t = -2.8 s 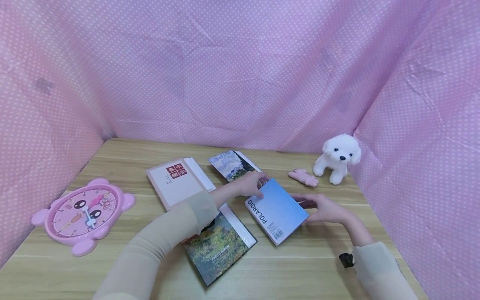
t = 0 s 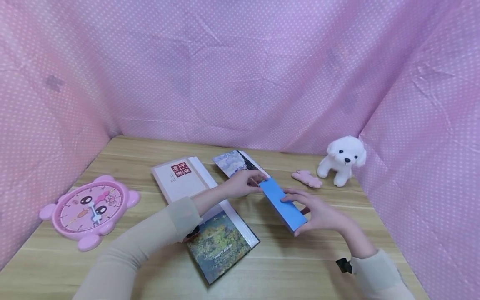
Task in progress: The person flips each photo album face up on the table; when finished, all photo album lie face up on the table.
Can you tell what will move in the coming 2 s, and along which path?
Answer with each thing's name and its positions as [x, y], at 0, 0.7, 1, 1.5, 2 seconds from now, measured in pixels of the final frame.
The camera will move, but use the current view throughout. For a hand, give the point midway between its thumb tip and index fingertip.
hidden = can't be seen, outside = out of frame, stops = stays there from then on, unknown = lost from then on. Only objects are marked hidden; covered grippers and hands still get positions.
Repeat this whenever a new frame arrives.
blue Polaroid photo album: [283, 206] [278, 214] stops
left hand: [265, 186] [260, 196] [258, 201] [255, 207] [254, 212]
right hand: [288, 219] [285, 226] [283, 227] stops

